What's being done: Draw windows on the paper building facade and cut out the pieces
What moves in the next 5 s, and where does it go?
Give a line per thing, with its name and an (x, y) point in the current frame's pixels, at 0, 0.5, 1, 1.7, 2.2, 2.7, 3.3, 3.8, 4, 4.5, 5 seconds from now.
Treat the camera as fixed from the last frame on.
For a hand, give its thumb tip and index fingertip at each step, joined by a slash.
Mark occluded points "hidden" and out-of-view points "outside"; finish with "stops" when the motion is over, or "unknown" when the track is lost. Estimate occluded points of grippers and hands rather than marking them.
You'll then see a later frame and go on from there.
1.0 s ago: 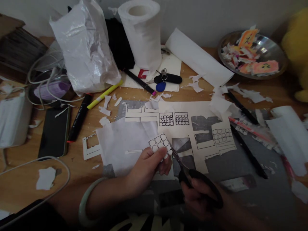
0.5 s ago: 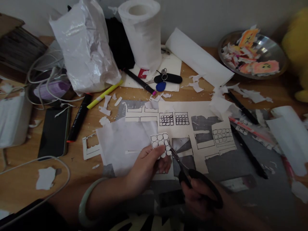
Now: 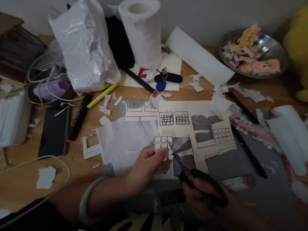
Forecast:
small paper cutout with drawn circles: (164, 146) (164, 145) (166, 145) (167, 151) (172, 154) (172, 154) (168, 153) (167, 153) (165, 151) (165, 154) (163, 153)
left hand: (169, 148)/(160, 165) (166, 145)/(158, 159) (169, 146)/(161, 161) (177, 156)/(169, 171) (174, 152)/(169, 165) (176, 154)/(174, 163) (171, 147)/(169, 161) (170, 148)/(169, 162) (167, 144)/(167, 162) (170, 147)/(168, 164) (167, 143)/(166, 161)
right hand: (195, 182)/(199, 199) (193, 183)/(199, 199) (196, 183)/(200, 200) (196, 180)/(199, 199) (196, 177)/(199, 197) (194, 175)/(200, 195) (192, 177)/(199, 196) (194, 175)/(199, 195) (193, 176)/(199, 195) stops

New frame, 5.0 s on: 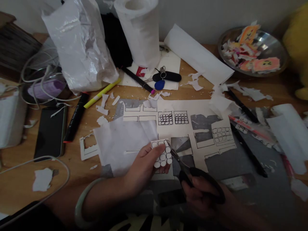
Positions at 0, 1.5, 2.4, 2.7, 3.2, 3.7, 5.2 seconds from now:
small paper cutout with drawn circles: (162, 153) (159, 152) (176, 149) (173, 150) (175, 155) (173, 160) (170, 161)
left hand: (166, 143)/(165, 162) (157, 138)/(159, 148) (171, 152)/(168, 166) (167, 145)/(164, 161) (170, 150)/(166, 165) (171, 152)/(167, 165) (169, 151)/(168, 159)
right hand: (192, 179)/(199, 197) (191, 179)/(199, 199) (194, 172)/(200, 192) (192, 172)/(200, 192) (195, 174)/(199, 194) (194, 177)/(201, 196) (196, 180)/(206, 199)

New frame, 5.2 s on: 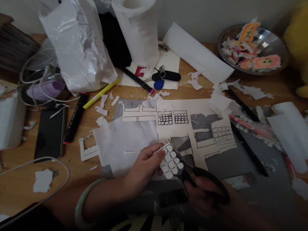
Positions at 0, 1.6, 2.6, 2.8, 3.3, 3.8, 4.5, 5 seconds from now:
black-handled scissors: (191, 171) (187, 171) (186, 172) (186, 172) (185, 173) (186, 173) (184, 174) (184, 176)
small paper cutout with drawn circles: (170, 161) (159, 150) (162, 153) (162, 153) (158, 149) (159, 151) (158, 143) (161, 140)
left hand: (169, 151)/(168, 159) (162, 147)/(167, 170) (168, 151)/(173, 171) (167, 150)/(173, 171) (164, 146)/(167, 168) (168, 150)/(163, 171) (161, 143)/(158, 167) (160, 141)/(157, 161)
right hand: (196, 180)/(206, 199) (190, 181)/(197, 199) (190, 183)/(193, 199) (188, 183)/(193, 199) (183, 181)/(193, 201) (186, 185)/(196, 202) (184, 183)/(194, 203) (182, 184)/(197, 208)

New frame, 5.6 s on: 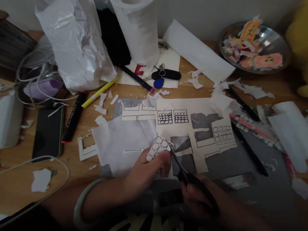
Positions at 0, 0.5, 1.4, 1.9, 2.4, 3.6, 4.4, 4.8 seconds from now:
small paper cutout with drawn circles: (159, 149) (163, 153) (166, 159) (160, 150) (159, 149) (161, 143) (163, 153) (168, 157)
left hand: (168, 150)/(164, 171) (172, 151)/(172, 171) (174, 160)/(170, 180) (167, 152)/(163, 174) (168, 150)/(161, 172) (163, 144)/(157, 166) (170, 149)/(167, 161) (175, 154)/(169, 174)
right hand: (182, 181)/(193, 201) (185, 184)/(194, 201) (191, 185)/(200, 202) (188, 182)/(199, 201) (187, 184)/(196, 203) (186, 183)/(195, 201) (187, 182)/(195, 201) unknown

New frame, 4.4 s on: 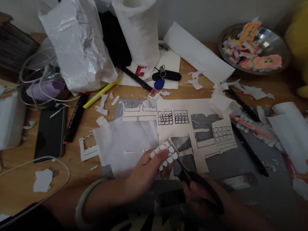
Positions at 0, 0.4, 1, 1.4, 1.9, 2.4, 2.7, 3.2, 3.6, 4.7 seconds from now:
small paper cutout with drawn circles: (164, 153) (169, 157) (172, 158) (173, 161) (168, 157) (163, 155) (160, 150) (158, 152) (157, 154) (159, 144)
left hand: (171, 149)/(168, 161) (176, 155)/(170, 174) (178, 156)/(172, 176) (179, 159)/(170, 178) (175, 153)/(171, 169) (171, 152)/(168, 165) (165, 146)/(160, 165) (167, 148)/(164, 169) (167, 150)/(163, 168) (165, 145)/(159, 166)

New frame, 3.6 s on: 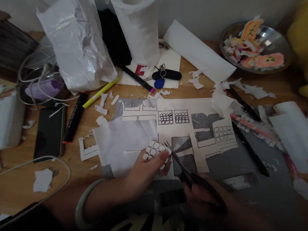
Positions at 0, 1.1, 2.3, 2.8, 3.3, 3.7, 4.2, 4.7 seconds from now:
small paper cutout with drawn circles: (157, 153) (159, 144) (164, 142) (162, 152) (163, 155) (162, 151) stops
left hand: (167, 149)/(163, 167) (165, 145)/(160, 166) (162, 141)/(157, 160) (173, 153)/(170, 170) (175, 159)/(168, 175) (173, 149)/(168, 169) (171, 152)/(164, 173) (170, 150)/(159, 168)

